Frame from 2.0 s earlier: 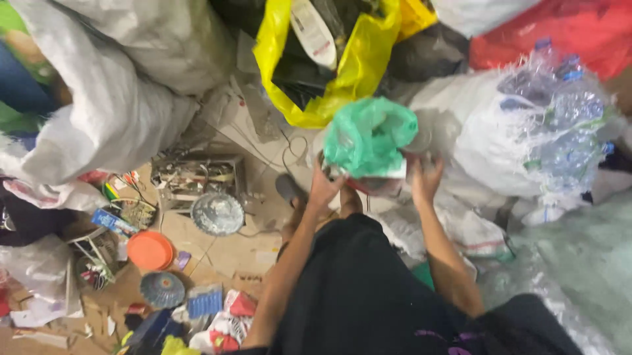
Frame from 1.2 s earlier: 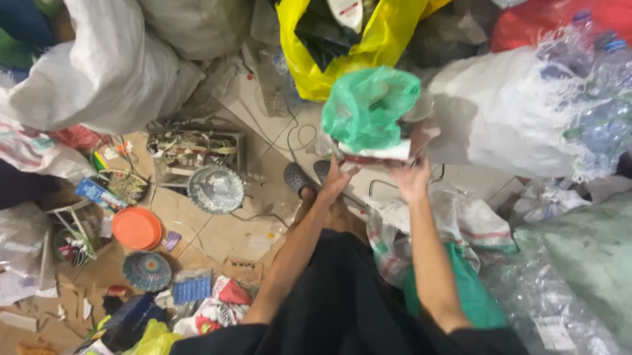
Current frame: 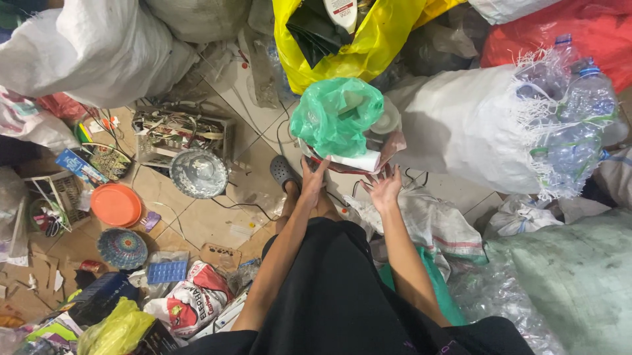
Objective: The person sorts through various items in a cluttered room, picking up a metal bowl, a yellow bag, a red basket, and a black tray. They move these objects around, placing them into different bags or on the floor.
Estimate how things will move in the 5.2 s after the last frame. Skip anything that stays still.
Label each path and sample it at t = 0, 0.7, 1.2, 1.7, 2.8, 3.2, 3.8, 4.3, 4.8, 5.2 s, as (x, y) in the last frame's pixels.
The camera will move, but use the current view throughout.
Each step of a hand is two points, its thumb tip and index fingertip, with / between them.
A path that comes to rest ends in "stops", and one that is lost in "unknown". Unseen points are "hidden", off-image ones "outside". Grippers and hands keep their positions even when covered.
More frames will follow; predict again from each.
clear plastic bag stuffed with green plastic: (345, 129) (347, 100) (347, 92) stops
gray metallic bowl: (199, 174) (199, 174) (199, 174) (199, 174) (188, 127) (176, 130) (155, 92) outside outside outside
beige plastic crate with floral bag: (182, 140) (182, 140) (182, 140) (182, 140) (182, 140) (143, 86) (115, 128) (106, 92) (41, 26) outside
left hand: (327, 158)/(303, 155) (280, 113)/(297, 116) (251, 119)/(273, 113) (196, 155)/(212, 154) (146, 115)/(152, 120) (165, 127)/(166, 128) (143, 172)/(140, 171) (146, 159)/(137, 154) (122, 116)/(120, 114) (99, 55)/(95, 43)
right hand: (397, 164)/(383, 158) (392, 120)/(374, 126) (345, 108)/(375, 85) (235, 103)/(244, 79) (207, 124)/(215, 126) (195, 130)/(202, 129) (177, 105)/(189, 106) (191, 45)/(211, 56) outside outside

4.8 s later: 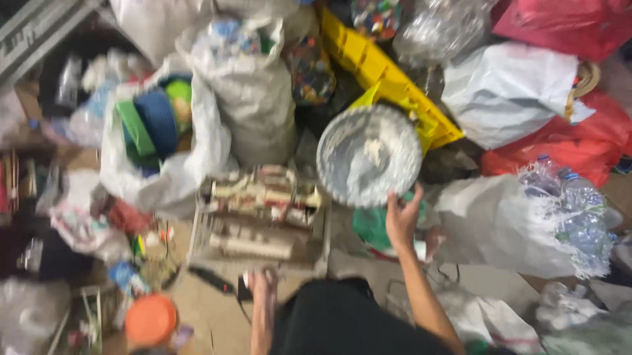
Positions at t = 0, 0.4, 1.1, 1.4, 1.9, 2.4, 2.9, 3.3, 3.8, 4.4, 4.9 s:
gray metallic bowl: (369, 156) (386, 150) (370, 87) (400, 89) (389, 101) (373, 104) (364, 83) (355, 51) (339, 3) (264, 1) outside
beige plastic crate with floral bag: (262, 222) (277, 184) (283, 139) (313, 100) (338, 54) (345, 59) (348, 57) (342, 46) (332, 52) stops
left hand: (263, 266)/(260, 264) (268, 229)/(263, 220) (259, 164)/(259, 159) (278, 121)/(281, 109) (300, 48)/(296, 50) (321, 48)/(315, 30) (326, 48)/(323, 32) (317, 54)/(307, 39) (263, 120)/(263, 122) (248, 107)/(253, 108) (217, 134)/(223, 136)
right hand: (389, 195)/(410, 184) (403, 190)/(421, 184) (373, 131)/(397, 134) (391, 137)/(413, 146) (381, 136)/(405, 146) (368, 132)/(390, 143) (354, 113)/(370, 124) (353, 85)/(367, 93) (370, 15)/outside (305, 7)/(313, 2) (254, 25)/(248, 8)

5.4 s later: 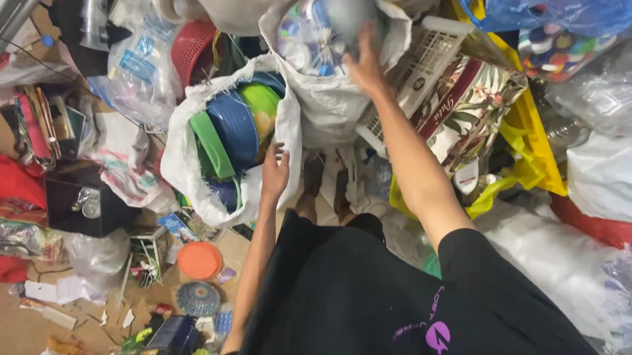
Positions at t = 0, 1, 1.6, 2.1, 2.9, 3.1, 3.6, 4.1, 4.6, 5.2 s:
gray metallic bowl: (352, 17) outside outside outside outside outside outside outside outside outside
white woven sack of colorful plastic bowls: (233, 138) (233, 138) (233, 138) (231, 137) (197, 118) (201, 114) (200, 111) (221, 110) (213, 109) (208, 121)
left hand: (286, 151)/(283, 146) (296, 184)/(284, 163) (266, 220)/(244, 214) (244, 196)/(237, 170) (203, 203)/(213, 196) (203, 196)/(207, 191) (207, 171)/(200, 175) (208, 157)/(193, 162) (174, 165)/(147, 141) (195, 156)/(172, 155)
right hand: (343, 59)/(365, 23) (397, 202)/(402, 188) (402, 192)/(396, 184) (312, 196)/(309, 185) (266, 186)/(263, 169) (269, 185)/(265, 168) (267, 181)/(273, 172) (320, 99)/(332, 92) (335, 17)/outside outside

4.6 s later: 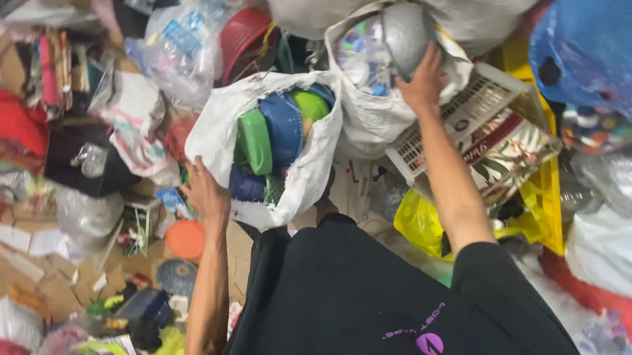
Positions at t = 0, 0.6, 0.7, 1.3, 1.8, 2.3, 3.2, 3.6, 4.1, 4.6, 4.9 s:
gray metallic bowl: (408, 37) (429, 50) (425, 49) (426, 46) (387, 68) (343, 127) (328, 149) (333, 146) (368, 142) (356, 144) (351, 143)
white woven sack of colorful plastic bowls: (269, 146) (266, 153) (268, 153) (262, 152) (250, 151) (240, 148) (257, 152) (250, 152) (255, 138) (264, 143) (258, 142)
left hand: (212, 185)/(195, 159) (234, 181)/(214, 175) (228, 183)/(215, 175) (197, 180)/(193, 182) (180, 177)/(177, 181) (262, 215)/(250, 197) (330, 241)/(328, 231) (320, 246)/(322, 234) (305, 182)/(290, 171) (313, 195)/(303, 176) (291, 191)/(278, 174)
right hand: (395, 82)/(434, 42) (437, 76)/(446, 70) (424, 82)/(437, 73) (420, 86)/(429, 80) (401, 122)/(404, 120) (369, 176)/(372, 178) (372, 192)/(370, 191) (375, 187)/(376, 188) (405, 197)/(407, 202) (402, 192)/(403, 195) (395, 187)/(396, 191)

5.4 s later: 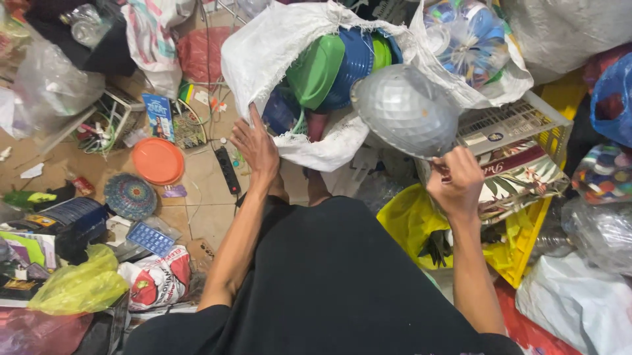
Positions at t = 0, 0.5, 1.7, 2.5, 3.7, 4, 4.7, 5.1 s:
gray metallic bowl: (405, 110) (346, 79) (310, 64) (294, 77) stops
white woven sack of colorful plastic bowls: (306, 84) (303, 90) (320, 88) (319, 90) (302, 81) (288, 89) (258, 109) (307, 162)
left hand: (264, 138)/(250, 106) (266, 142)/(246, 102) (267, 91)/(263, 94) (248, 118)/(252, 110) (255, 129)/(253, 131) (219, 143)/(220, 137) (169, 139)/(168, 149) (198, 157)/(192, 177)
right hand: (439, 164)/(445, 165) (376, 129)/(372, 125) (331, 98)/(335, 106) (302, 119)/(320, 121) (363, 74)/(370, 86) (355, 112)/(357, 109) (328, 130)/(329, 141) (379, 183)/(376, 190)

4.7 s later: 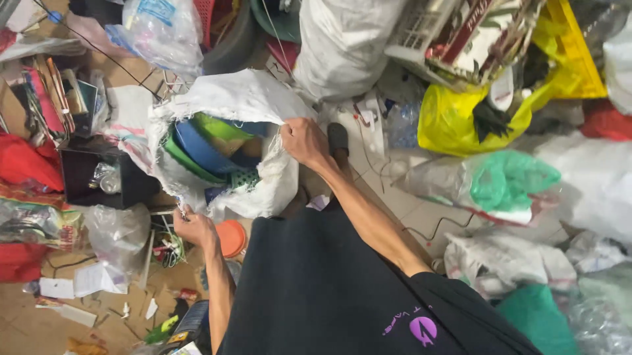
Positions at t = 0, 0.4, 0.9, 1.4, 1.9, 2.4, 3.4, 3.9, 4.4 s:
clear plastic bag stuffed with green plastic: (486, 183) (486, 183) (486, 183) (486, 183) (486, 183) (486, 183) (486, 183) (490, 270) (472, 252)
white woven sack of colorful plastic bowls: (229, 146) (278, 160) (380, 131) (414, 112) (391, 126) (382, 115) (416, 164) stops
left hand: (189, 209)/(193, 217) (207, 209)/(211, 226) (299, 154)/(299, 143) (361, 107)/(361, 101) (334, 138)/(327, 145) (350, 102)/(343, 109) (436, 234)/(439, 207) (475, 297)/(478, 292) (454, 288)/(453, 279)
right hand: (289, 125)/(297, 133) (355, 139)/(358, 147) (472, 108)/(468, 120) (477, 126)/(472, 135) (474, 147)/(469, 157) (481, 105)/(473, 109) (374, 321)/(369, 317) (484, 310)/(491, 331) (472, 285)/(465, 294)

